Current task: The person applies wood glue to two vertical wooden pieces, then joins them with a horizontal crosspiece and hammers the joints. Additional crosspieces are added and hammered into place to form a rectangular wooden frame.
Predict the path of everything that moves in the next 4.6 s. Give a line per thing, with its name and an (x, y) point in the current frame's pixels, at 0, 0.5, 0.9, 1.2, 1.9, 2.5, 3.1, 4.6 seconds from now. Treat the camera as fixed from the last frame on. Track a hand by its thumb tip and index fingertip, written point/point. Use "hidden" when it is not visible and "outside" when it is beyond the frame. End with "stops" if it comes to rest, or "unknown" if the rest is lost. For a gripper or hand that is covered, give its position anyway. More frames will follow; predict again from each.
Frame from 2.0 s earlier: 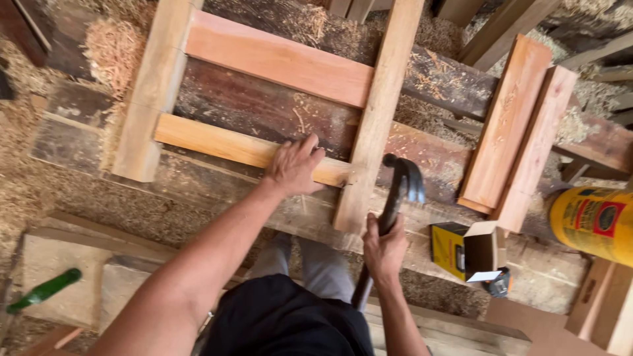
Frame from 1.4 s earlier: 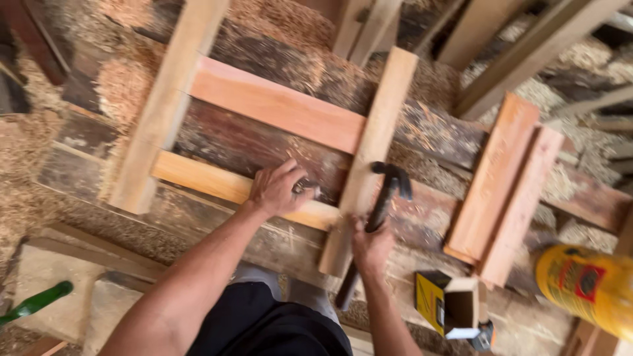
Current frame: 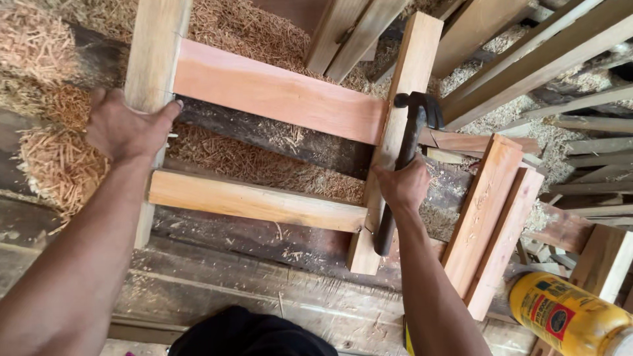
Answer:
black claw hammer: (405, 156) (397, 146) (423, 215) (401, 277) (379, 256) (477, 293) (370, 253) (395, 228)
left hand: (176, 109)/(132, 109) (185, 97)/(134, 74) (360, 184)/(345, 179) (354, 181)/(333, 182) (355, 180)/(338, 168) (353, 178)/(337, 174) (355, 185)/(336, 179) (345, 168)/(336, 167)
right hand: (381, 168)/(396, 164) (380, 147)/(396, 151) (419, 206)/(413, 216) (409, 255)/(394, 256) (384, 284)/(386, 275) (394, 278)/(396, 277) (370, 268)/(373, 265) (380, 230)/(387, 236)

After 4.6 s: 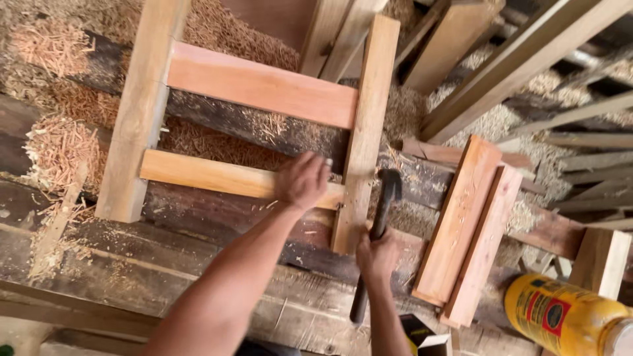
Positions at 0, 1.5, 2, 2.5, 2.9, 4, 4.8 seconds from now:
black claw hammer: (379, 225) (352, 236) (351, 248) (361, 231) (367, 223) (405, 158) (399, 136)
wooden frame with two crosspieces: (262, 85) (243, 169) (242, 184) (253, 163) (260, 157) (299, 86) (297, 74)
left hand: (325, 160)/(318, 162) (134, 211)/(88, 203) (133, 223)/(88, 220) (147, 202)/(103, 200) (153, 194)/(113, 199) (200, 125)/(165, 119) (210, 148)/(160, 149)
right hand: (363, 227)/(371, 234) (332, 250)/(350, 248) (327, 262)/(349, 259) (339, 240)/(358, 239) (347, 232)/(361, 232) (377, 166)/(403, 169) (380, 136)/(395, 151)

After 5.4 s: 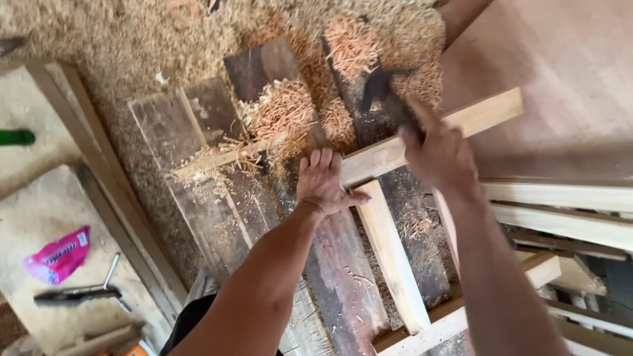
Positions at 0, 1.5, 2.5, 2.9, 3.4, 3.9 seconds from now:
black claw hammer: (405, 119) (455, 314) (457, 271) (388, 122) (401, 214) (403, 241)
wooden frame with two crosspieces: (447, 222) (463, 222) (460, 220) (457, 234) (466, 234) (476, 238)
left hand: (369, 205)/(334, 166) (370, 204)/(333, 163) (381, 216)/(331, 162) (382, 215)/(335, 165) (382, 214)/(336, 166) (400, 209)/(392, 195)
right hand: (407, 138)/(416, 111) (432, 305)/(440, 314) (432, 266)/(443, 268) (389, 138)/(393, 125) (381, 211)/(388, 209) (383, 229)/(386, 233)

